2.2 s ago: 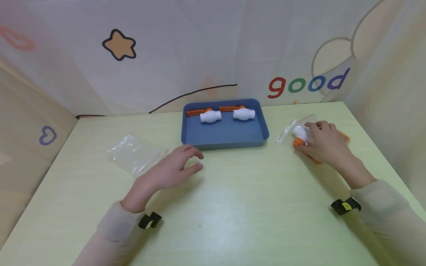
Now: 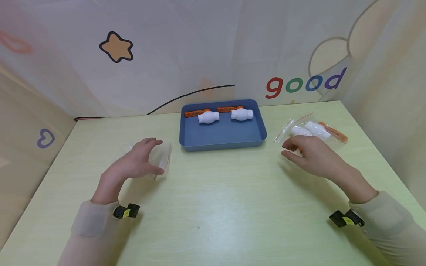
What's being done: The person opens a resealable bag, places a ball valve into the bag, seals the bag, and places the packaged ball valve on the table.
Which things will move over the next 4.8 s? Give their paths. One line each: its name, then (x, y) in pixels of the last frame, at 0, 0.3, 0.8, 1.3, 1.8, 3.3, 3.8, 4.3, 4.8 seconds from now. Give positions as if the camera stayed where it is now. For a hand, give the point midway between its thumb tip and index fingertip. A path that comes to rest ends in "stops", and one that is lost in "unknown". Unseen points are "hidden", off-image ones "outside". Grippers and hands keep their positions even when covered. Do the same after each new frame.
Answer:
clear resealable bag: (149, 156) (150, 156) (152, 156) (154, 155) (160, 156) (204, 165) (213, 166) (216, 167) (219, 164)
left hand: (169, 154) (168, 155) (168, 153) (171, 151) (173, 152) (215, 161) (223, 164) (227, 164) (222, 163)
right hand: (280, 151) (278, 151) (277, 152) (276, 152) (272, 152) (240, 157) (234, 161) (234, 161) (238, 155)

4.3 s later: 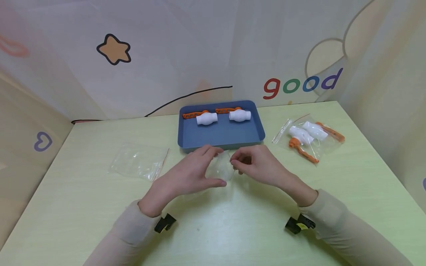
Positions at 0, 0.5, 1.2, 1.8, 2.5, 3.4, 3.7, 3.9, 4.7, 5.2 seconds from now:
left hand: (225, 165) (220, 164) (217, 163) (217, 163) (216, 163) (210, 161) (207, 159) (208, 161) (216, 159) (215, 159)
right hand: (232, 162) (236, 156) (236, 157) (234, 156) (231, 157) (230, 159) (231, 160) (230, 160) (231, 160) (238, 149)

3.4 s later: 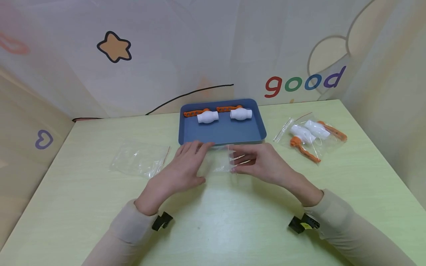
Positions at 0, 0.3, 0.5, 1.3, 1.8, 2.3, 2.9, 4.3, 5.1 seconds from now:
right hand: (231, 158) (232, 158) (231, 158) (232, 159) (239, 148) (242, 131) (240, 121) stops

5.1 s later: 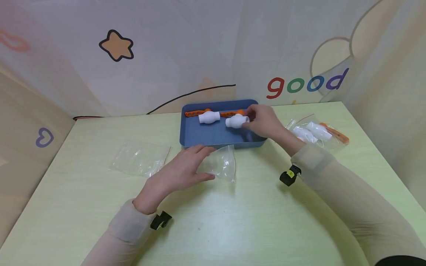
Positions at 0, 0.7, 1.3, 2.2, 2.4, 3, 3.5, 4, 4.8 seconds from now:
clear resealable bag: (217, 163) (215, 162) (211, 159) (205, 152) (206, 152) (211, 155) (214, 157) (215, 157) (218, 157)
white ball valve with orange handle: (236, 120) (242, 122) (246, 123) (252, 138) (251, 141) (248, 148) (246, 151) (240, 152) (231, 157)
left hand: (217, 161) (216, 161) (212, 157) (205, 151) (206, 151) (213, 155) (216, 157) (217, 158) (220, 157)
right hand: (244, 122) (248, 121) (254, 123) (261, 136) (261, 138) (257, 143) (254, 147) (250, 148) (243, 152)

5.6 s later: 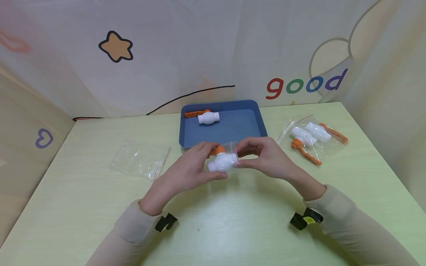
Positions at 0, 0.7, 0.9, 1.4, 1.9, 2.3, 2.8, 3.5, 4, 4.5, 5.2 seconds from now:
white ball valve with orange handle: (222, 161) (221, 164) (221, 165) (217, 158) (218, 158) (218, 160) (223, 158) (231, 161) stops
left hand: (225, 159) (227, 161) (226, 160) (220, 156) (221, 156) (222, 156) (224, 156) (219, 144) (219, 147) stops
right hand: (235, 158) (236, 161) (235, 157) (236, 152) (231, 156) (231, 155) (234, 152) (239, 149) (241, 149) stops

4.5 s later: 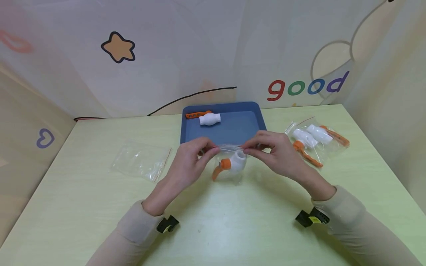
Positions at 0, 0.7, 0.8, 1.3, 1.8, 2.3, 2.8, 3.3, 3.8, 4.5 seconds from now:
left hand: (220, 151) (220, 150) (221, 150) (224, 151) (226, 152) (227, 152) (230, 154) (230, 153) (232, 155) (229, 151)
right hand: (244, 150) (245, 151) (245, 152) (245, 153) (241, 153) (241, 154) (240, 155) (237, 156) (238, 156) (240, 154)

